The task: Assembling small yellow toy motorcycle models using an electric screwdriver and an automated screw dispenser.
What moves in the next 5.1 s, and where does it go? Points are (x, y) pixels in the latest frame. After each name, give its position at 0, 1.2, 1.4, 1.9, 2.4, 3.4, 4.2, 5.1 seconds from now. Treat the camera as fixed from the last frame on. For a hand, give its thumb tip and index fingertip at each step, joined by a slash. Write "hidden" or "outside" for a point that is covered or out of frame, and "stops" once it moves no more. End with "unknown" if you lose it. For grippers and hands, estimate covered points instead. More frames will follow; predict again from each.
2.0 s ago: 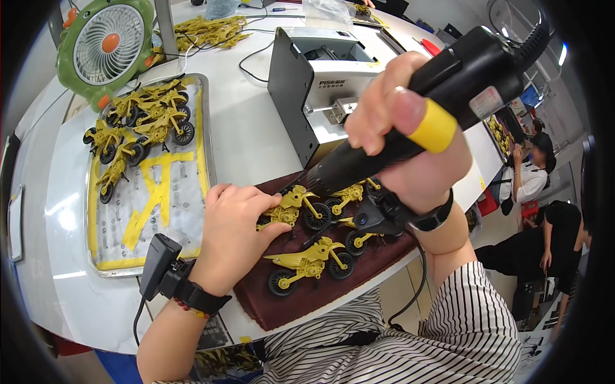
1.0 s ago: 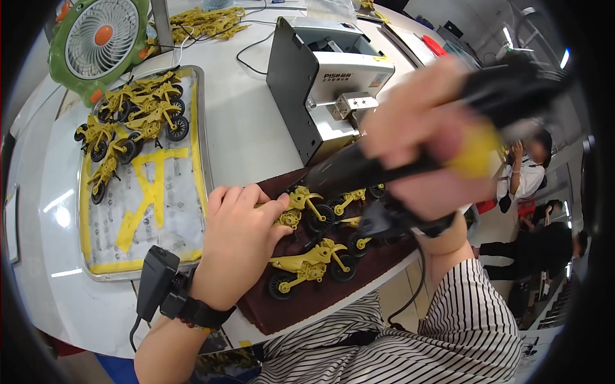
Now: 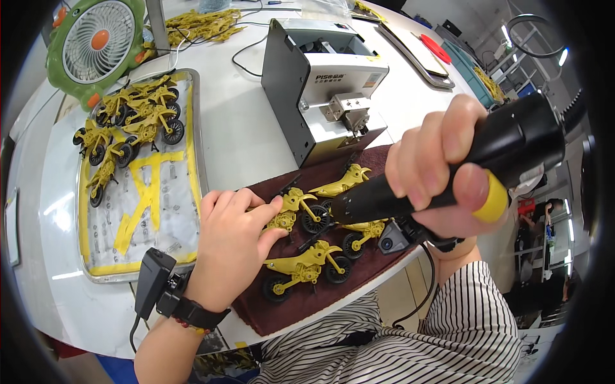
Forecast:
black electric screwdriver: (452, 168) (412, 159) (498, 126) (445, 81) (350, 138) (489, 105) (398, 107) (248, 89)
left hand: (280, 231)/(276, 205) (271, 234)/(271, 205) (276, 236)/(277, 205) (351, 273)/(325, 200) (355, 290)/(333, 250) (356, 275)/(327, 199) (352, 276)/(325, 206) (353, 275)/(323, 214)
right hand: (475, 180)/(454, 140) (442, 192)/(431, 142) unknown

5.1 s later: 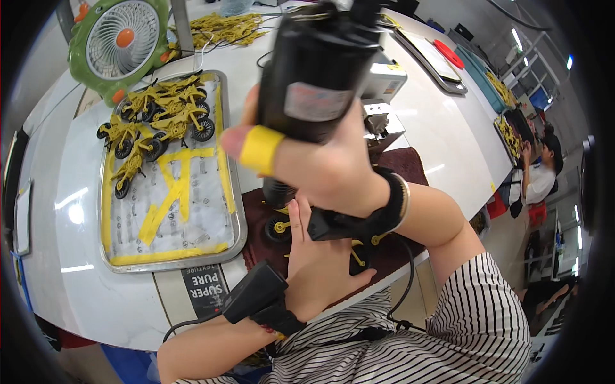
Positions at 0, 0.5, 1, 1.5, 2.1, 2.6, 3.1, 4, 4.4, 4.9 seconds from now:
black electric screwdriver: (306, 96) (529, 120) (500, 242) (495, 243) (487, 242) (478, 232) (455, 218) (440, 221) stops
bunch of yellow toy motorcycles: (327, 230) (327, 230) (313, 216) (345, 207) (291, 265) (207, 357) hidden hidden hidden hidden
bunch of yellow toy motorcycles: (133, 142) (133, 142) (133, 142) (133, 142) (133, 142) (133, 142) (133, 142) (150, 130) (158, 122) (141, 117)
left hand: (374, 269)/(349, 211) (353, 269)/(324, 213) (307, 253)/(300, 226) (378, 249)/(373, 192) (329, 315)/(310, 261) (217, 383)/(191, 367) (144, 280)/(124, 247) (113, 159)/(124, 132) (158, 138)/(142, 115) (153, 142)/(142, 107)
right hand: (233, 137)/(251, 120) (561, 103)/(539, 71) (526, 240)/(521, 229) (516, 242)/(510, 231) (520, 236)/(515, 225) (516, 220)/(513, 210) (489, 199)/(483, 192) (462, 199)/(457, 197) stops

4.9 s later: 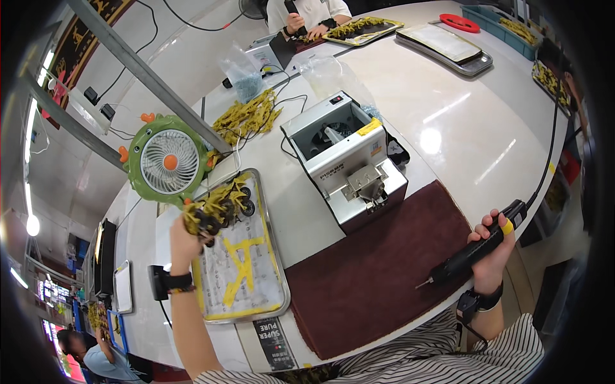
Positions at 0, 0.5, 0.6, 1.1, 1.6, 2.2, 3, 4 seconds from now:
bunch of yellow toy motorcycles: (202, 220) (210, 216) (215, 214) (195, 225) (331, 272) (394, 235) (365, 239) (362, 249)
left hand: (216, 235)/(200, 212) (217, 231)/(206, 205) (221, 228)/(210, 202) (213, 239)/(204, 216) (333, 293)/(333, 264) (404, 266)/(397, 241) (330, 269)/(325, 238) (323, 286)/(314, 266)
right hand: (502, 214)/(496, 213) (500, 213)/(495, 212) (504, 217)/(498, 216) (486, 221)/(483, 220) (493, 218)/(489, 218) (494, 224)/(490, 221) stops

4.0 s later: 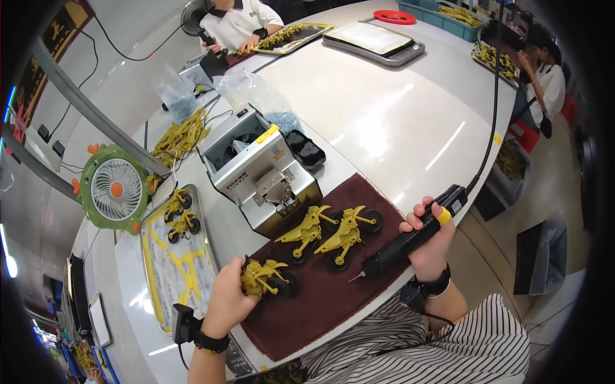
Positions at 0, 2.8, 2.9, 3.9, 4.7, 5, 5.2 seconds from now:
bunch of yellow toy motorcycles: (300, 250) (309, 260) stops
left hand: (261, 289)/(248, 270) (327, 285)/(315, 236) (319, 292)/(304, 244) (301, 299)/(250, 250) (295, 293)/(270, 245) (336, 271)/(328, 236) (333, 273)/(316, 253)
right hand: (435, 205)/(429, 204) (445, 212)/(432, 209) (446, 212)/(432, 209) (456, 215)/(434, 197) (455, 211)/(436, 201) (451, 212)/(439, 198) (450, 213)/(440, 204)

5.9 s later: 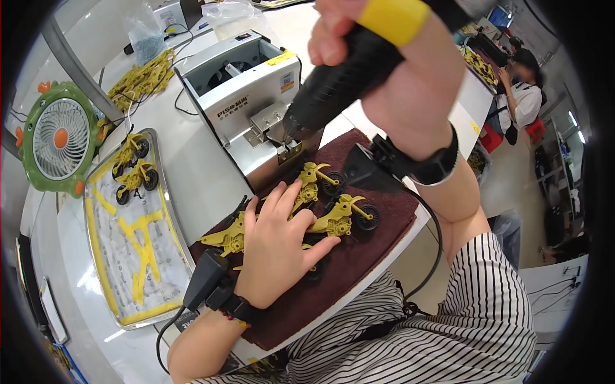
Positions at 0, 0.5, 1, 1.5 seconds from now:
black electric screwdriver: (370, 53) (355, 88) (374, 114) (387, 97)
left hand: (330, 240)/(307, 227) (333, 241)/(310, 219) (331, 241)/(315, 209) (329, 242)/(312, 210)
right hand: outside (330, 21)/(326, 27) (324, 127)/(338, 111) (374, 96)/(355, 72)

